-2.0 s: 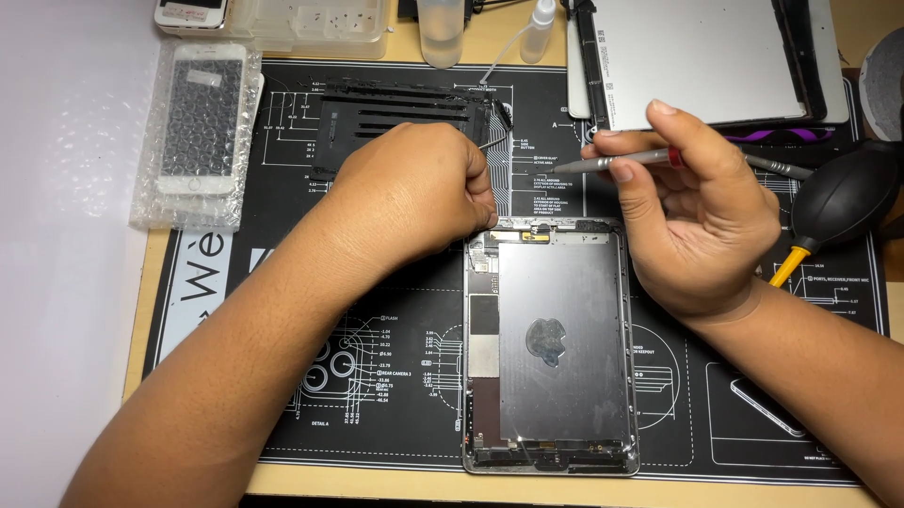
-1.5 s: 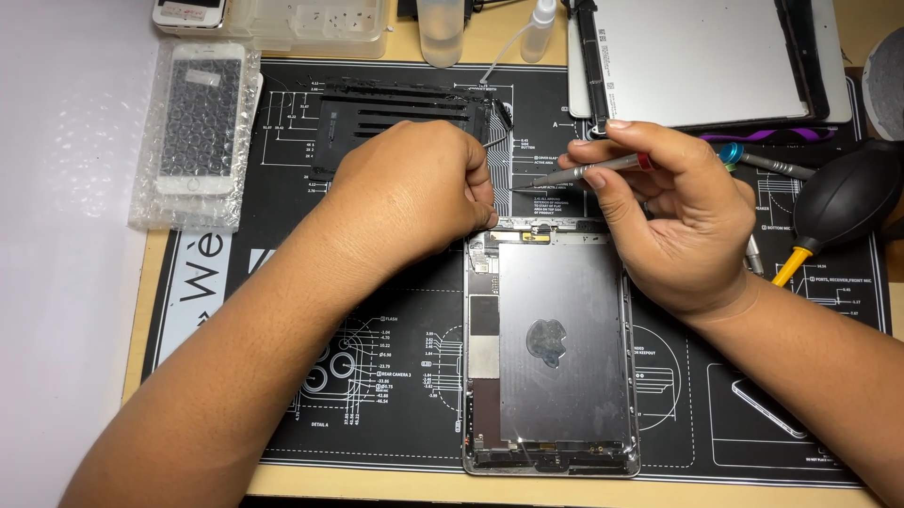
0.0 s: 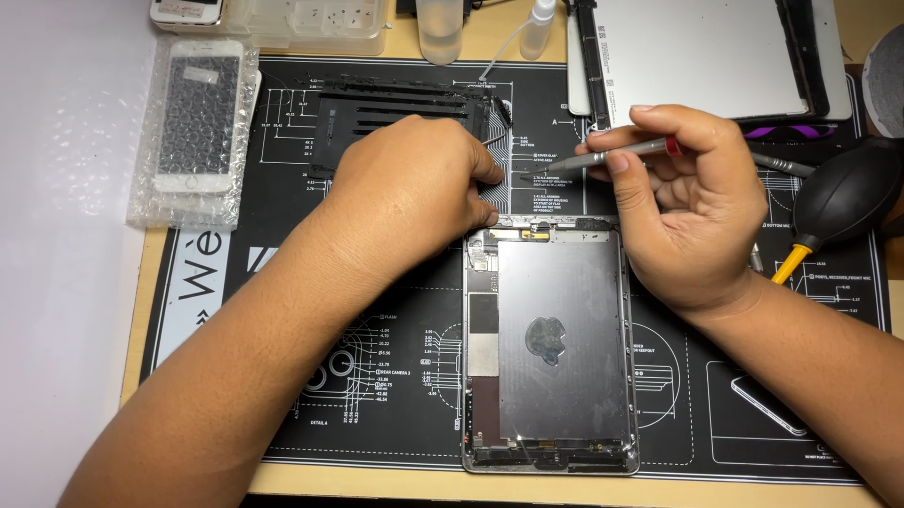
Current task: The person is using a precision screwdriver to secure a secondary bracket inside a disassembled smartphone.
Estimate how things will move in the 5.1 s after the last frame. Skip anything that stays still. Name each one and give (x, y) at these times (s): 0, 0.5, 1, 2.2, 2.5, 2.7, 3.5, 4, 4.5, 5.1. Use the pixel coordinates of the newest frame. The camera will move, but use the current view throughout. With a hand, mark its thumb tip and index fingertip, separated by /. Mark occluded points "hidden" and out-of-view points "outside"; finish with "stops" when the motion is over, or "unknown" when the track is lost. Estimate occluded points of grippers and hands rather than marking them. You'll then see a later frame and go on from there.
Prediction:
silver precision screwdriver with red cap: (607, 157) (626, 146) (623, 143) (664, 141) (715, 129) (686, 125) (650, 133) (651, 134) (593, 202) (572, 206)
left hand: (492, 220)/(483, 209) (495, 223)/(491, 177) (489, 222)/(465, 196) (487, 221)/(467, 198) (487, 222)/(467, 199) (487, 221)/(464, 198) (487, 222)/(464, 199) (489, 222)/(465, 199) (487, 222)/(466, 195) (488, 223)/(473, 196)
right hand: (617, 154)/(641, 122) (639, 140)/(670, 96) (632, 140)/(664, 95) (684, 130)/(746, 65) (748, 115)/(836, 68) (716, 111)/(787, 50) (670, 117)/(706, 56) (673, 116)/(711, 56) (609, 213)/(643, 158) (594, 217)/(614, 178)

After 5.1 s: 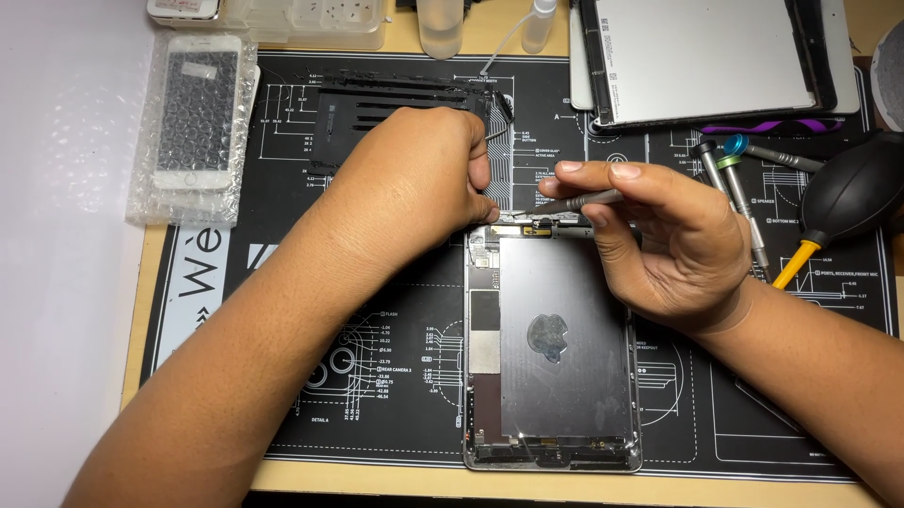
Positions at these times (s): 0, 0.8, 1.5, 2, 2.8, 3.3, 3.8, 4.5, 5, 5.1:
silver precision screwdriver with red cap: (573, 203) (570, 202) (569, 201) (552, 198) (548, 189) (545, 193) (540, 200) stops
left hand: (489, 220)/(474, 193) (492, 220)/(474, 194) (489, 219)/(474, 194) (488, 220)/(474, 196) (487, 214)/(483, 219) stops
right hand: (596, 214)/(617, 175) (593, 212)/(615, 172) (587, 210)/(613, 169) (553, 211)/(588, 160) (544, 213)/(571, 147) (537, 217)/(567, 158) (543, 220)/(557, 169) (533, 220)/(555, 176) (538, 223)/(560, 171) (532, 219)/(560, 169)

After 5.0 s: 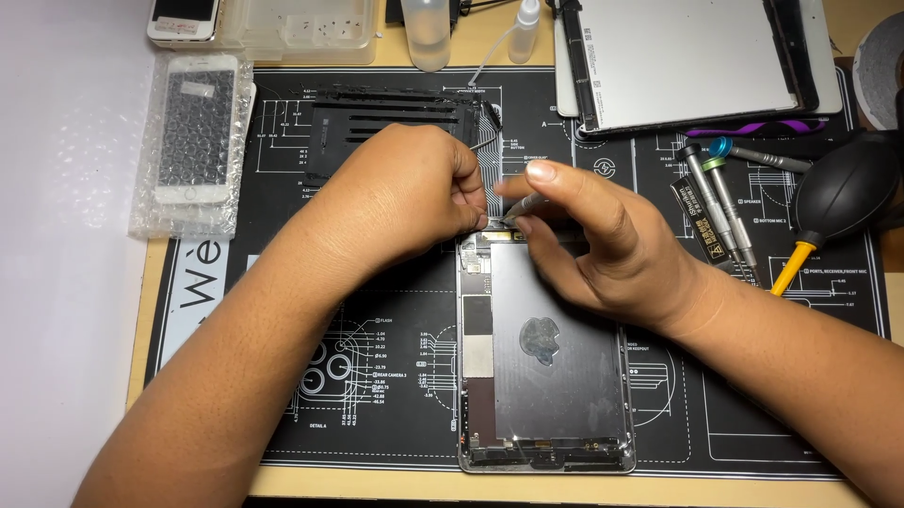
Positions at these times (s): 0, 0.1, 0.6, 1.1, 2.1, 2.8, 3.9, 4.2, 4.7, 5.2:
silver precision screwdriver with red cap: (527, 203) (526, 204) (535, 203) (539, 203) (543, 199) (546, 196) (543, 189) (546, 185) (556, 179) (551, 179)
right hand: (526, 227)/(541, 177) (520, 223)/(541, 174) (531, 226)/(558, 177) (532, 229)/(566, 175) (531, 224)/(570, 166) (533, 222)/(577, 158) (526, 219)/(570, 149) (531, 215)/(577, 134) (547, 208)/(592, 124) (543, 209)/(582, 127)

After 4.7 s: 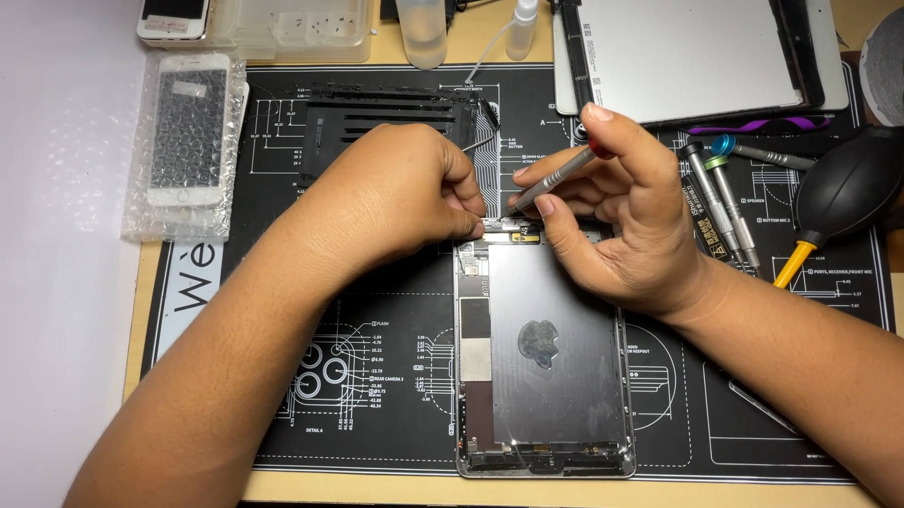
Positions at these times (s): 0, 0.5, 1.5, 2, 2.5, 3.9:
silver precision screwdriver with red cap: (554, 179) (549, 180) (531, 205) (533, 201) (527, 205) (500, 197)
right hand: (545, 209)/(590, 124) (541, 210)/(580, 126) (531, 223)/(556, 182) (529, 223)/(562, 170) (524, 222)/(546, 177) (494, 214)/(485, 166)

